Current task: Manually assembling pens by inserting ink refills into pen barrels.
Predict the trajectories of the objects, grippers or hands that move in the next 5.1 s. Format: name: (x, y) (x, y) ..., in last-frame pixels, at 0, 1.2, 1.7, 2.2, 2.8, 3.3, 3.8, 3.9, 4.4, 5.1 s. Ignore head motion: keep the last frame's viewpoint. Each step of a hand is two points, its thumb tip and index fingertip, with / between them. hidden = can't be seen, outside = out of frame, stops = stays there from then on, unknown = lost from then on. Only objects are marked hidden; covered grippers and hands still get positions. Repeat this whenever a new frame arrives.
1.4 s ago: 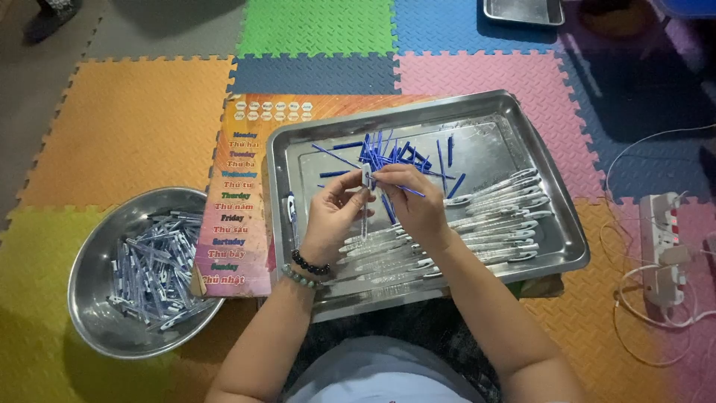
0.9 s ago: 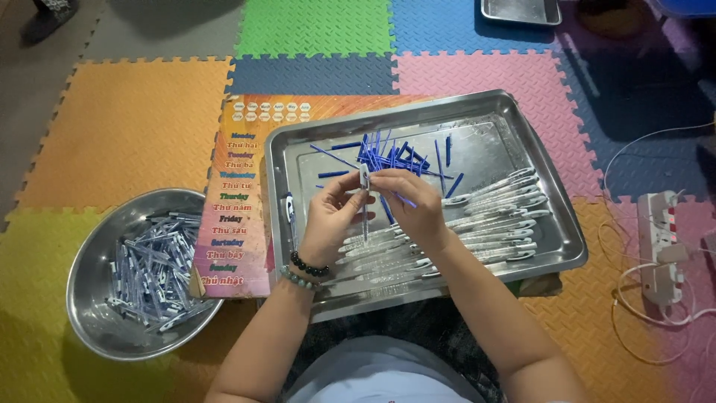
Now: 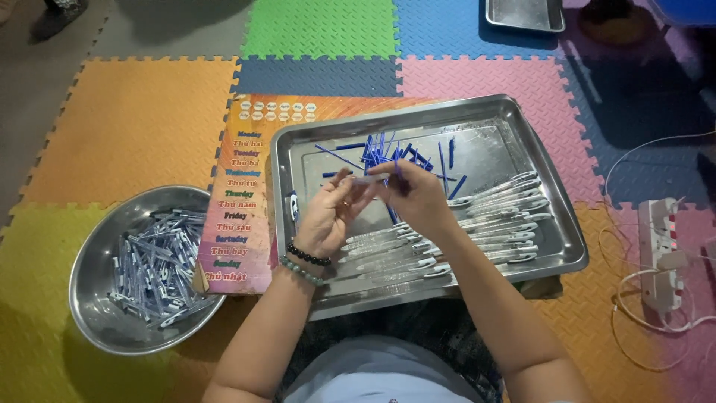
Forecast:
clear pen barrel with white clip: (371, 179) (389, 159) (375, 170) (368, 237) (369, 229) (364, 225) (365, 223) (364, 223) (355, 213) (312, 176)
thin blue refill rod: (397, 170) (439, 147) (425, 159) (432, 150) (441, 141) (400, 162) (392, 156) (398, 154) (431, 154) hidden
left hand: (346, 177)/(344, 171) (322, 168)/(330, 165) (319, 168)/(331, 158) (371, 187)/(383, 193) (373, 200)/(383, 183) (370, 193)/(374, 187) (372, 190)/(375, 185) (374, 190)/(378, 185) (348, 180)/(352, 169) (292, 169)/(298, 170)
right hand: (376, 190)/(373, 174) (411, 158)/(409, 143) (398, 177)/(400, 167) (377, 177)/(374, 179) (422, 135)/(414, 142) (371, 175)/(375, 172) (386, 164)/(385, 172) (396, 151)/(392, 161) (435, 132)/(432, 143) (347, 136)/(347, 101)

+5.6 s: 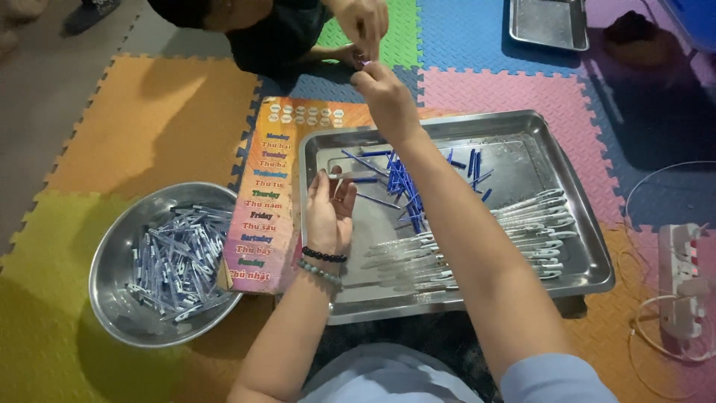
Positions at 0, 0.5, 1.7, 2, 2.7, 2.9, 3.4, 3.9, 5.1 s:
clear pen barrel with white clip: (335, 177) (342, 171) (368, 171) (372, 170) (372, 169) (387, 167) (375, 156) (391, 178) (392, 195)
thin clear rod: (365, 64) (425, 129) (436, 154) (432, 157) (436, 155) (444, 153) (411, 198) hidden hidden
left hand: (321, 175)/(325, 170) (317, 166)/(321, 167) (328, 169)/(328, 171) (327, 171)/(326, 171) (338, 170)/(329, 168) (353, 174)/(344, 171) (347, 175)/(342, 166) (355, 178)/(345, 174) (357, 174)/(352, 171)
right hand: (358, 86)/(356, 82) (430, 131)/(438, 123) (446, 155)/(450, 152) (444, 159)/(447, 158) (449, 156)/(453, 157) (452, 151)/(458, 154) (401, 184)/(401, 171) (522, 152)/(522, 142) (548, 298)/(538, 297)

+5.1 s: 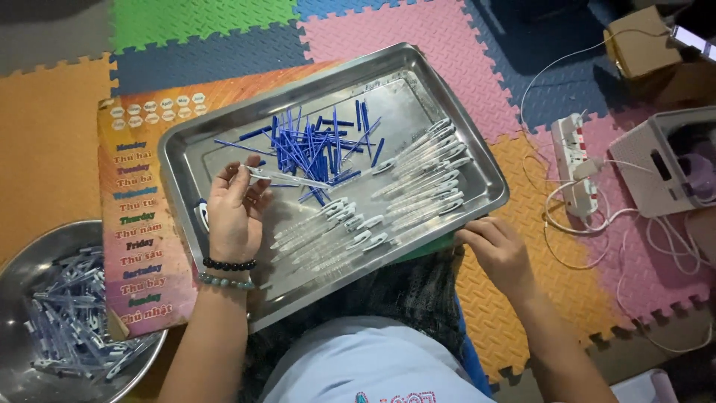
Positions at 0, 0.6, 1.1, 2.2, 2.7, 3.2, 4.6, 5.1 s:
clear pen barrel with white clip: (286, 178) (302, 177) (311, 180) (281, 155) (281, 155) (274, 163) hidden hidden
clear pen barrel with white clip: (205, 219) (205, 219) (205, 219) (205, 219) (205, 219) (202, 230) (296, 207) (281, 187)
left hand: (238, 167)/(234, 165) (249, 168)/(247, 168) (265, 174)/(261, 170) (293, 183)/(290, 178) (190, 229)/(184, 230) (223, 238)/(214, 236) (300, 212)/(303, 195) (288, 186)/(284, 158)
right hand: (462, 230)/(454, 232) (483, 151)/(487, 150) (338, 188)/(332, 167) (301, 187)/(298, 177) (403, 111)/(402, 100) (292, 146)/(296, 143) (369, 135)/(362, 135) (313, 116)/(313, 109)

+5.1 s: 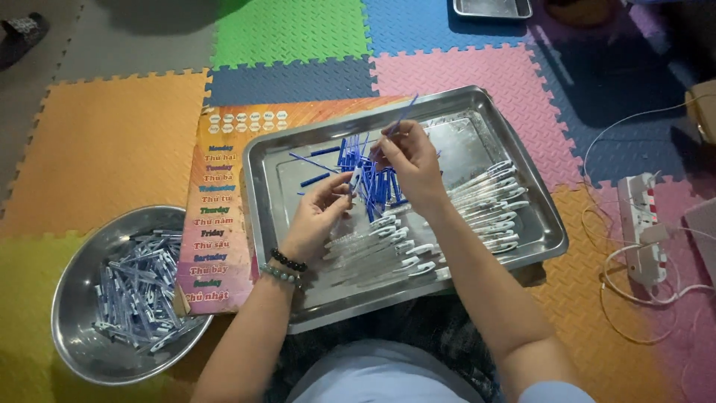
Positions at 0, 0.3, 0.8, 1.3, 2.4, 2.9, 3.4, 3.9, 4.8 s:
clear pen barrel with white clip: (348, 197) (344, 194) (344, 200) (347, 202) (347, 202) (357, 214) (358, 226) (351, 222) (322, 210)
thin blue refill rod: (399, 119) (386, 145) (375, 166) (380, 170) (377, 200) (384, 157) (407, 142) (398, 148) (383, 158)
left hand: (349, 198)/(350, 173) (342, 193)/(346, 172) (347, 198)/(351, 177) (351, 197)/(347, 170) (348, 196)/(347, 176) (360, 211)/(364, 188) (360, 221)/(370, 197) (353, 206)/(357, 187) (329, 190)/(334, 187)
right hand: (385, 139)/(385, 133) (372, 160)/(371, 156) (356, 183)/(362, 173) (353, 184)/(363, 178) (351, 188)/(352, 191) (365, 169)/(369, 175) (393, 143)/(384, 144) (365, 167)/(360, 185) (384, 152)/(377, 163)

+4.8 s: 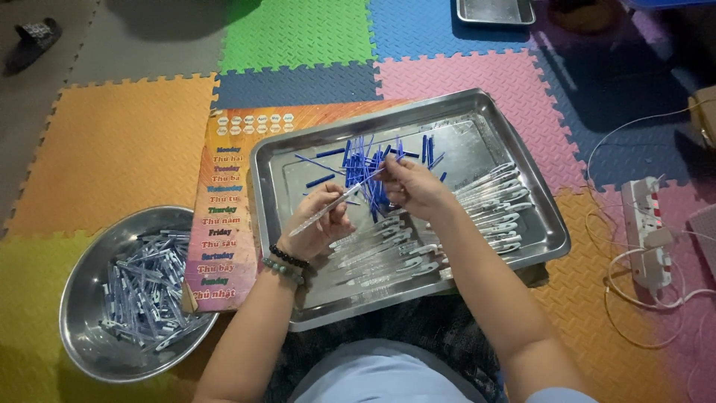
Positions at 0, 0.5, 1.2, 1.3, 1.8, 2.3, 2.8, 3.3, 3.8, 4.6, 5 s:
clear pen barrel with white clip: (326, 209) (326, 209) (320, 205) (339, 203) (365, 223) hidden hidden hidden hidden hidden hidden
thin blue refill rod: (386, 160) hidden hidden hidden (493, 111) (446, 125) (425, 132) (419, 120) (413, 154) (500, 145) (522, 179)
left hand: (333, 191)/(338, 188) (337, 190)/(341, 189) (331, 186)/(331, 190) (344, 194)/(334, 177) (370, 222)/(370, 217) (397, 274)/(403, 223) (337, 208)/(338, 196) (297, 216)/(293, 218) (203, 208)/(198, 199) (237, 217)/(191, 213) (237, 228)/(197, 212)
right hand: (387, 154)/(380, 165) (384, 167)/(379, 176) (367, 184)/(369, 188) (388, 164)/(387, 172) (495, 125)/(494, 129) (443, 136)/(437, 142) (421, 156)/(415, 148) (416, 127)/(400, 144) (419, 139)/(409, 154) (496, 144)/(482, 157) (521, 175)/(506, 186)

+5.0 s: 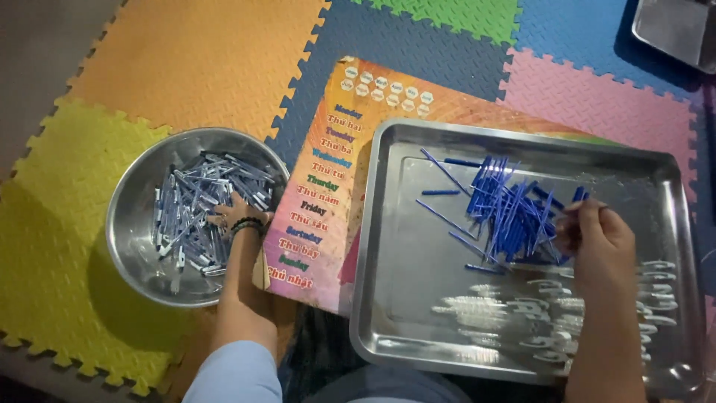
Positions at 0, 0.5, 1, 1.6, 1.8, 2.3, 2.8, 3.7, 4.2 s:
thin blue refill rod: (593, 206) (616, 216) (580, 186) (520, 169) (518, 168) (488, 182) (362, 252) (419, 205) (452, 178)
bunch of blue and white pens: (235, 201) (229, 208) (180, 193) (376, 212) (392, 214) (380, 234) stops
clear pen with white clip and blue insert: hidden hidden hidden (300, 206) (309, 208) (294, 241) (247, 209) (354, 222) (398, 219)
left hand: (270, 215)/(232, 194) (242, 226)/(228, 215) (203, 215)/(201, 210) (373, 219)/(360, 199) (387, 220)/(368, 188) (292, 192)/(266, 179) (251, 214)/(244, 201) (363, 201)/(367, 183) (395, 203)/(396, 182)
right hand: (592, 201)/(572, 211) (602, 208)/(576, 222) (565, 187)/(545, 198) (497, 172)/(480, 190) (495, 171)/(479, 190) (481, 176)/(469, 194) (370, 271)/(379, 270) (412, 194)/(408, 203) (419, 194)/(419, 188)

